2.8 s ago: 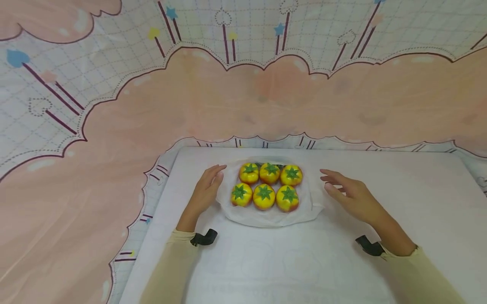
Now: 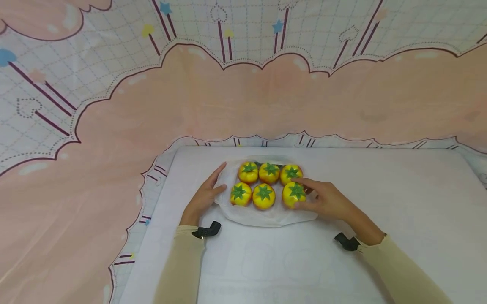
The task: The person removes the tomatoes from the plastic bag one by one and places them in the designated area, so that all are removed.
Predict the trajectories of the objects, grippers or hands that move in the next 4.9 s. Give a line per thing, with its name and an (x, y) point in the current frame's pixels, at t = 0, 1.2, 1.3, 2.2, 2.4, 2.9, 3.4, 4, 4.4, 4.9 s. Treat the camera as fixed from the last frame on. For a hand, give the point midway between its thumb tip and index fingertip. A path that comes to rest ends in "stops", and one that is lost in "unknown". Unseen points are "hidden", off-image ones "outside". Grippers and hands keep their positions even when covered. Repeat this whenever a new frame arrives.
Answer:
yellow tomato with green stem: (294, 195) (312, 187) (314, 187) (323, 176) (325, 174) (331, 171) stops
right hand: (288, 194) (307, 186) (308, 185) (318, 173) (321, 169) (326, 166) stops

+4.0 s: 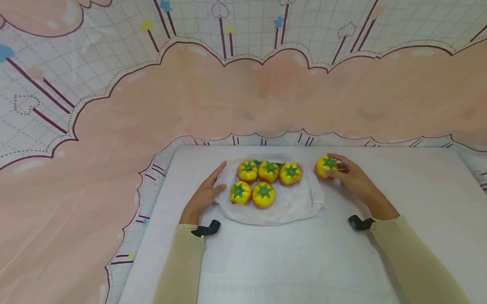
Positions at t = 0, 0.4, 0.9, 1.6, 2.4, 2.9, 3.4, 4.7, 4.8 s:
right hand: (321, 162) (322, 162) (323, 164) (322, 165) (331, 161) (332, 156) (311, 159) (283, 169) (283, 170)

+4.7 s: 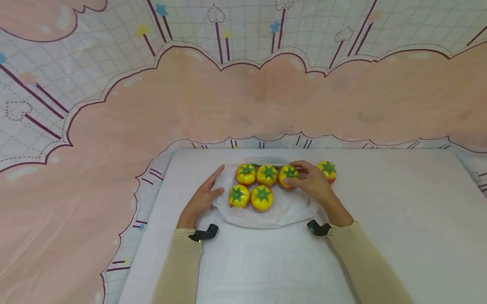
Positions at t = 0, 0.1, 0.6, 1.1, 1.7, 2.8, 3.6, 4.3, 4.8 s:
yellow tomato with green stem: (289, 177) (289, 177) (289, 177) (290, 178) (292, 177) (309, 172) (325, 173) (339, 174) (348, 173)
right hand: (281, 172) (281, 173) (280, 174) (281, 175) (285, 173) (301, 168) (318, 168) (332, 169) (341, 168)

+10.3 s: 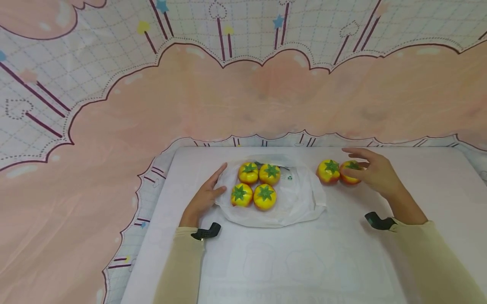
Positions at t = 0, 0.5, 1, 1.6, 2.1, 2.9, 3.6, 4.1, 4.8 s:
right hand: (335, 159) (319, 159) (305, 161) (287, 166) (271, 178) (261, 189) (257, 196) stops

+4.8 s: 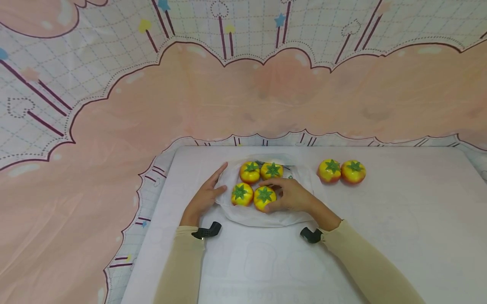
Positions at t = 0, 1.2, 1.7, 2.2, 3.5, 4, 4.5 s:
yellow tomato with green stem: (265, 198) (273, 194) (278, 192) (289, 188) (315, 185) (321, 183) (339, 179)
right hand: (257, 197) (264, 192) (270, 189) (282, 186) (307, 182) (314, 180) (333, 175)

